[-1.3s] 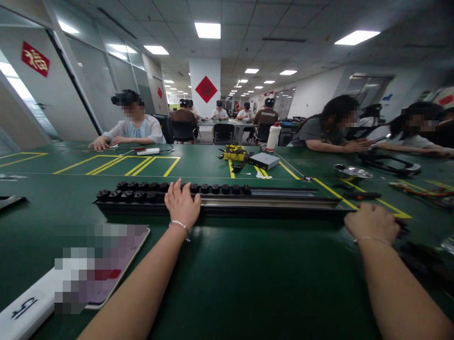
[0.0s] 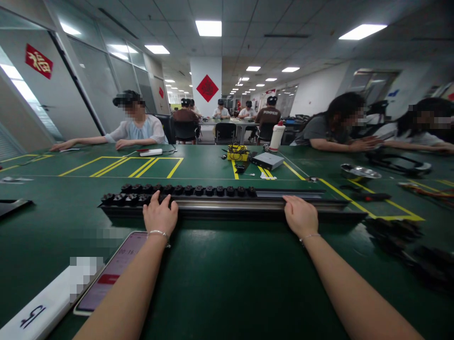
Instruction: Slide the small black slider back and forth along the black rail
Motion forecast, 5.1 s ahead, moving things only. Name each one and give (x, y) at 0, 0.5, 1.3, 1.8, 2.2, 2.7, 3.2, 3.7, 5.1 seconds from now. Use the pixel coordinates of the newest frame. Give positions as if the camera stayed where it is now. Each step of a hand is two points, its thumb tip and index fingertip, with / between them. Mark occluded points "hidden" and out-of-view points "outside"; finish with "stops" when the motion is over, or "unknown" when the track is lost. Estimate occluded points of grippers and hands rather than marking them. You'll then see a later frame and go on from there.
left hand: (174, 201)/(169, 196) (171, 204)/(169, 197) (172, 205)/(170, 198) (172, 204)/(169, 199) (172, 203)/(171, 198) (174, 202)/(171, 197) (173, 202)/(171, 197) (173, 202)/(172, 196) (171, 199)/(157, 193)

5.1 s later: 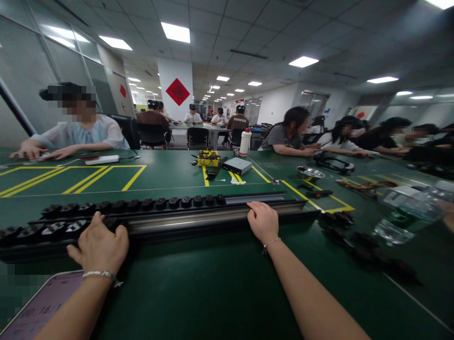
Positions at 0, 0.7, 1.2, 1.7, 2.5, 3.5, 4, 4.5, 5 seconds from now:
left hand: (120, 220)/(100, 214) (117, 223)/(106, 217) (118, 223)/(107, 218) (119, 223)/(109, 218) (119, 223)/(111, 217) (120, 227)/(102, 228) (120, 226)/(108, 226) stops

